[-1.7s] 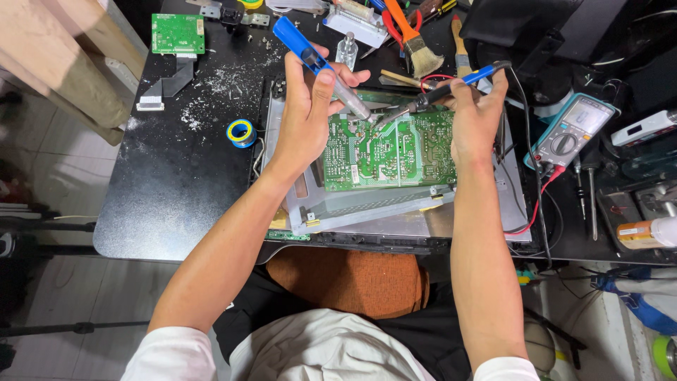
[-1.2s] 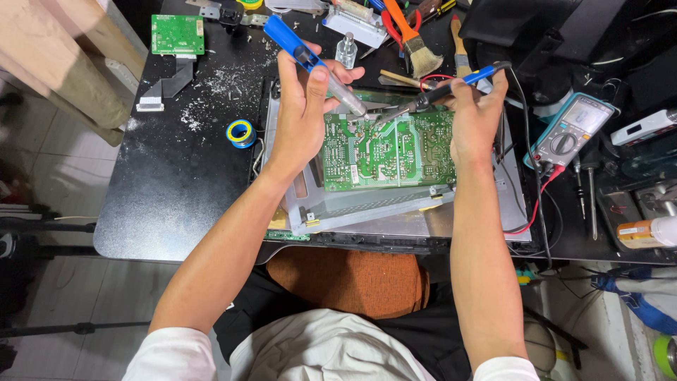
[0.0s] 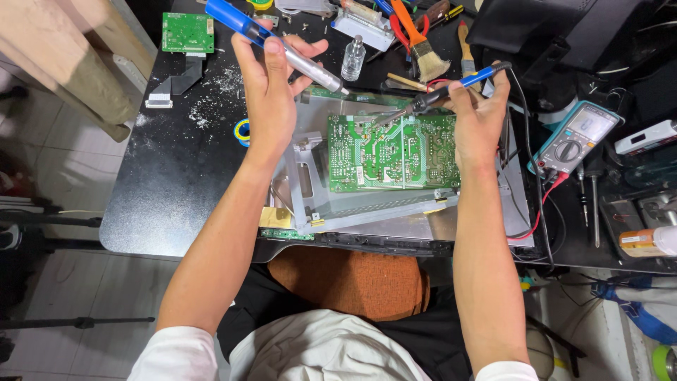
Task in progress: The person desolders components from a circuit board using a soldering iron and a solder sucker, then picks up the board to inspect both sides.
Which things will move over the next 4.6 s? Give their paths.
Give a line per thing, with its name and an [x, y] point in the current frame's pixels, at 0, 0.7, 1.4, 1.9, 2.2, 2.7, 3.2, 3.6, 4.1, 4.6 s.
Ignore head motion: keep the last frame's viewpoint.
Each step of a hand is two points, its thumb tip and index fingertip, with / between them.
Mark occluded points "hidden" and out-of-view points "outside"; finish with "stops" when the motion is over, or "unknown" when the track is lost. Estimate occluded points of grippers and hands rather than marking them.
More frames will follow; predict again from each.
blue and silver solder sucker: [277, 47] [273, 45] [269, 43] [268, 43] [287, 52] [290, 54] [294, 55] [292, 54] [299, 58] [312, 65]
blue-handled soldering iron: [442, 93] [447, 89] [431, 95] [430, 98] [421, 106] [454, 83] [441, 90] [441, 91] [439, 94] [435, 94]
left hand: [269, 41]/[272, 24] [265, 41]/[267, 23] [262, 39]/[265, 24] [261, 40]/[264, 25] [283, 48]/[286, 32] [288, 48]/[288, 33] [292, 50]/[292, 35] [288, 48]/[290, 34] [298, 55]/[299, 38] [314, 62]/[312, 41]
right hand: [455, 86]/[495, 62] [461, 78]/[518, 52] [433, 90]/[515, 58] [436, 93]/[480, 60] [430, 106]/[473, 65] [474, 75]/[497, 53] [461, 75]/[477, 58] [460, 77]/[471, 62] [461, 79]/[459, 73] [456, 80]/[461, 74]

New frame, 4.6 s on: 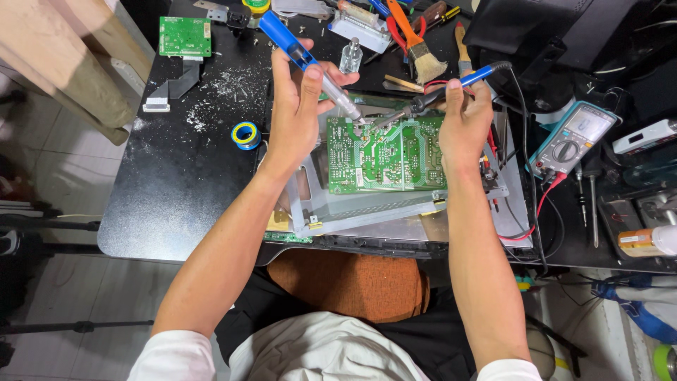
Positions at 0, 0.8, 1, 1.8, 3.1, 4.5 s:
blue and silver solder sucker: [311, 68] [333, 77] [338, 79] [253, 52] [308, 69] [349, 88]
blue-handled soldering iron: [434, 95] [433, 97] [434, 97] [451, 93] [436, 95] [443, 95]
left hand: [313, 65]/[310, 43] [338, 81]/[337, 59] [347, 86]/[343, 62] [209, 43]/[261, 51] [309, 66]/[311, 50] [361, 100]/[363, 78]
right hand: [455, 81]/[460, 75] [455, 81]/[458, 76] [456, 79]/[461, 72] [476, 80]/[485, 68] [455, 81]/[460, 76] [468, 79]/[475, 67]

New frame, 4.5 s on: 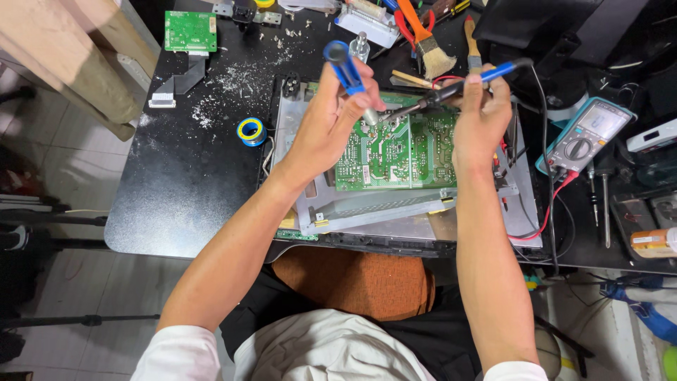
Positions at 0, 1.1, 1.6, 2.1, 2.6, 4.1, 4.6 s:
blue and silver solder sucker: [353, 85] [203, 47] [235, 44] [295, 61] [305, 76] [332, 102] [331, 102]
blue-handled soldering iron: [449, 92] [464, 87] [449, 94] [444, 94] [482, 58] [512, 79] [507, 76]
left hand: [365, 96]/[367, 75] [185, 32]/[216, 46] [237, 37]/[239, 24] [297, 55]/[298, 42] [335, 89]/[316, 86] [355, 132]/[336, 116] [354, 132]/[331, 117]
right hand: [474, 75]/[482, 64] [486, 73]/[497, 60] [468, 79]/[473, 70] [465, 77]/[473, 71] [516, 62]/[509, 66] [521, 78]/[511, 77] [510, 78]/[501, 74]

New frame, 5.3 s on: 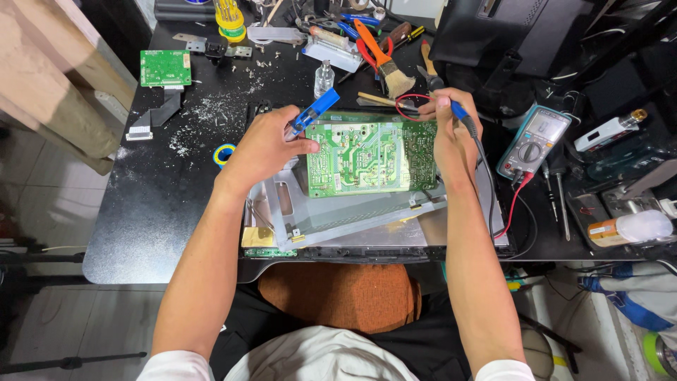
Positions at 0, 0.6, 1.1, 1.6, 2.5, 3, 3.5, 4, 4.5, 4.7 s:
blue and silver solder sucker: [298, 125] [295, 121] [380, 64] [245, 119] [185, 153] [305, 58] [371, 103] [413, 118] [472, 140] [472, 140]
blue-handled soldering iron: [446, 96] [455, 93] [551, 69] [464, 69] [292, 66] [481, 10] hidden hidden hidden hidden
green and orange circuit board: [373, 158] [377, 159] [333, 140] stops
small black power socket: [262, 110] hidden hidden hidden hidden hidden hidden [242, 97] [286, 85] [311, 87]
left hand: [320, 149]/[296, 137] [319, 138]/[305, 123] [344, 40]/[371, 57] [243, 103]/[258, 84] [194, 161]/[197, 123] [326, 64]/[320, 40] [275, 66]/[271, 68] [243, 113]/[242, 72] [296, 115]/[277, 50] [316, 113]/[277, 41]
right hand: [441, 96]/[436, 93] [455, 97]/[455, 82] [559, 76]/[565, 57] [474, 71]/[468, 59] [284, 66]/[292, 59] [334, 79]/[338, 69] [374, 106]/[382, 103] [427, 104]/[443, 91] [348, 88]/[354, 63] [333, 111]/[328, 72]

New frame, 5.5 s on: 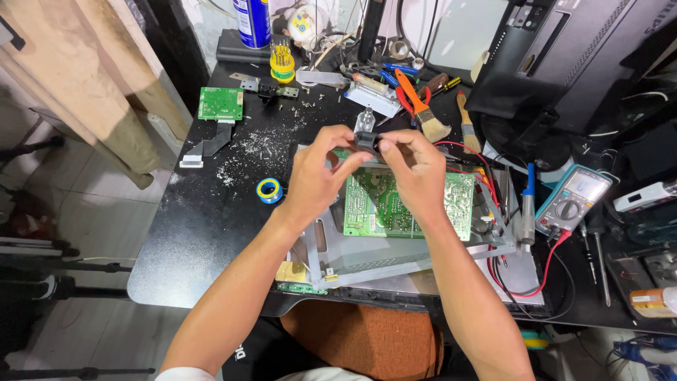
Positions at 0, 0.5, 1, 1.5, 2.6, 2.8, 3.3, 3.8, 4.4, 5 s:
green and orange circuit board: [408, 203] [408, 203] [408, 203] [408, 203] [408, 203] [408, 203] [408, 203] [408, 203] [433, 218] [474, 157]
small black power socket: [365, 141] [364, 144] [360, 143] [359, 144] [357, 145] [326, 121] [306, 152] [307, 158] hidden hidden
left hand: [367, 160]/[353, 133] [355, 158]/[355, 133] [353, 158]/[352, 132] [355, 158]/[350, 133] [351, 157]/[359, 133] [330, 142]/[319, 117] [314, 165]/[305, 139] [317, 175]/[310, 149] [348, 177]/[347, 158] [349, 145]/[344, 136]
right hand: [385, 145]/[384, 139] [370, 154]/[377, 134] [362, 159]/[363, 142] [366, 157]/[370, 143] [360, 162]/[371, 132] [376, 148]/[384, 123] [412, 128]/[419, 109] [466, 138]/[475, 124] [466, 182]/[470, 180] [512, 134]/[513, 134]

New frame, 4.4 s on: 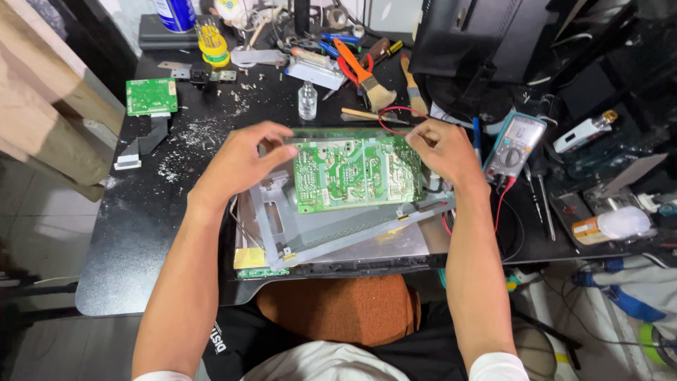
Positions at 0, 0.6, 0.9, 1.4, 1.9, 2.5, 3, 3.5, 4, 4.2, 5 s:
green and orange circuit board: [358, 173] [354, 100] [331, 73] [340, 63] [333, 66] [334, 67] [338, 66] [331, 76] [318, 78] [311, 78] [326, 77]
left hand: [290, 150]/[287, 131] [279, 116]/[270, 107] [267, 113]/[253, 128] [287, 122]/[286, 112] [297, 126]/[299, 100] [309, 133]/[309, 113] [303, 128]/[279, 97] [302, 135]/[238, 68] [298, 133]/[228, 69] [279, 112]/[213, 64] [252, 115]/[236, 80]
right hand: [410, 138]/[414, 136] [439, 82]/[440, 82] [423, 69]/[426, 59] [414, 84]/[419, 53] [408, 91]/[412, 57] [409, 91]/[411, 59] [415, 87]/[416, 57] [412, 91]/[416, 62] [390, 100]/[403, 61] [381, 106]/[396, 69] [410, 96]/[415, 67]

